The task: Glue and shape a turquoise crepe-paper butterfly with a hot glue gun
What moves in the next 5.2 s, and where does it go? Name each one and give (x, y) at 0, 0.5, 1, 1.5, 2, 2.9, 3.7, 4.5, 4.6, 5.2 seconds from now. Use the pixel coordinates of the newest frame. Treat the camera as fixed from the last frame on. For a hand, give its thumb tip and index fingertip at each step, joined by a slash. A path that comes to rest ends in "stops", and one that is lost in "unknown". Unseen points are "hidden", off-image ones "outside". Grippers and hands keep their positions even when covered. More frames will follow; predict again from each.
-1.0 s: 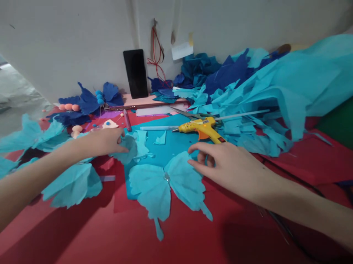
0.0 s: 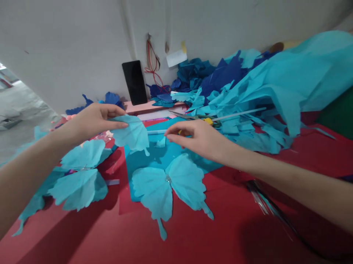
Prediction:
turquoise crepe-paper wing piece: (132, 134) (138, 127) (146, 120) (155, 192) (159, 193) (159, 190) (159, 191) (162, 192) stops
left hand: (130, 124)/(130, 119) (120, 108)/(121, 111) (127, 101)/(140, 114) (154, 179)/(150, 170) (155, 178)/(145, 153) (155, 177)/(148, 156) (157, 177)/(148, 158) (150, 184)/(147, 173) (150, 191)/(152, 181) (173, 220)/(178, 191)
right hand: (165, 137)/(165, 140) (149, 124)/(156, 125) (160, 122)/(165, 125) (177, 158)/(183, 164) (189, 148)/(191, 154) (192, 142)/(194, 150) (180, 178)/(174, 181) (180, 179)/(173, 182) (181, 177)/(175, 183) (215, 137)/(217, 133)

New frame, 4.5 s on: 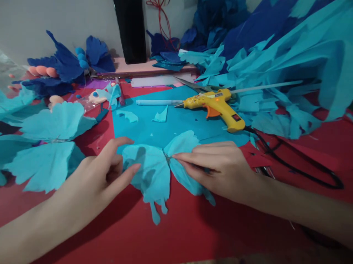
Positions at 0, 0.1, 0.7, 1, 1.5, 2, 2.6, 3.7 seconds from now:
yellow hot glue gun: (215, 102) (215, 102) (215, 102) (217, 98) (221, 99) (240, 82) (211, 118) (192, 130)
left hand: (140, 167)/(137, 151) (139, 174)/(144, 161) (166, 207)/(175, 174) (164, 203)/(172, 169) (163, 192)/(172, 163) (155, 182)/(169, 166) (151, 186)/(167, 169) (149, 184)/(168, 170)
right hand: (180, 161)/(170, 164) (182, 158)/(173, 164) (228, 111)/(230, 108) (221, 114)/(221, 112) (224, 113)/(225, 107) (242, 103)/(238, 96) (213, 144)/(223, 122) (216, 147)/(215, 120)

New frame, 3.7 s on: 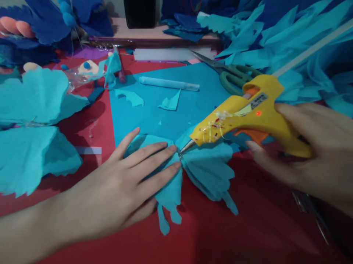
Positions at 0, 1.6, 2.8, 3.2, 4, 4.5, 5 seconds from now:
yellow hot glue gun: hidden (245, 119) (255, 121) (259, 117) (252, 121) (260, 117) (258, 120)
left hand: (157, 187)/(180, 168) (168, 203)/(179, 169) (167, 201)/(178, 171) (167, 203)/(178, 171) (168, 202)/(180, 169) (169, 203)/(179, 169) (167, 201)/(179, 169)
right hand: (246, 141)/(254, 105) (249, 142)/(260, 111) (252, 145)/(267, 111) (251, 145)/(268, 105) (255, 141)/(266, 105) (259, 139)/(272, 100) (256, 144)/(268, 105)

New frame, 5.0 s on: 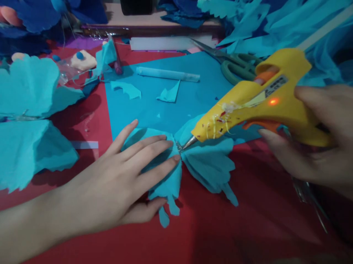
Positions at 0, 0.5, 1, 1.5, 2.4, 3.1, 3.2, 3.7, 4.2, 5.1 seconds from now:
yellow hot glue gun: (264, 102) (260, 99) (251, 102) (253, 101) (253, 107) (262, 102) (260, 103) (263, 102) (269, 95) (257, 98)
right hand: (257, 135)/(271, 93) (250, 132)/(265, 94) (248, 131)/(264, 94) (249, 133)/(263, 96) (249, 135)/(270, 86) (259, 132)/(273, 88) (258, 131)/(273, 89) (256, 131)/(267, 96) (255, 135)/(291, 77) (251, 131)/(270, 82)

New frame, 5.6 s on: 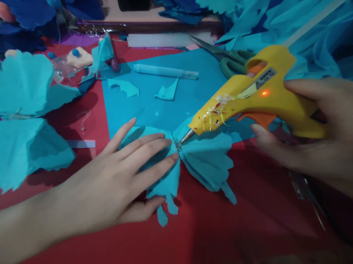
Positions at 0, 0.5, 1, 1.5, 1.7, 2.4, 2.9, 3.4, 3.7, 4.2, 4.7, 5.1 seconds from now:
yellow hot glue gun: (256, 94) (251, 95) (251, 94) (247, 93) (248, 95) (253, 93) (256, 93) (256, 93) (256, 92) (257, 94) (258, 91) (260, 91)
left hand: (165, 193)/(176, 160) (164, 192)/(176, 160) (164, 190)/(176, 159) (163, 190)/(177, 161) (162, 193)/(177, 162) (162, 189)/(176, 161) (161, 191)/(175, 160) (162, 191)/(176, 160) (162, 190)/(176, 161) (161, 189)/(175, 161) stops
right hand: (246, 130)/(266, 81) (246, 128)/(264, 82) (244, 127)/(262, 82) (249, 123)/(263, 82) (249, 121)/(265, 75) (257, 125)/(267, 85) (254, 128)/(266, 89) (256, 128)/(272, 82) (259, 128)/(272, 84) (253, 135)/(264, 89) (256, 130)/(270, 82) (256, 129)/(270, 84)

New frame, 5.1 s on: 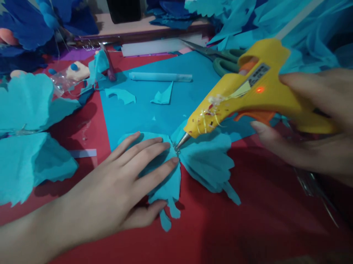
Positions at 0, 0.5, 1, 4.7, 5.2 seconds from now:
right hand: (252, 129)/(262, 83) (252, 129)/(262, 86) (259, 125)/(270, 78) unknown

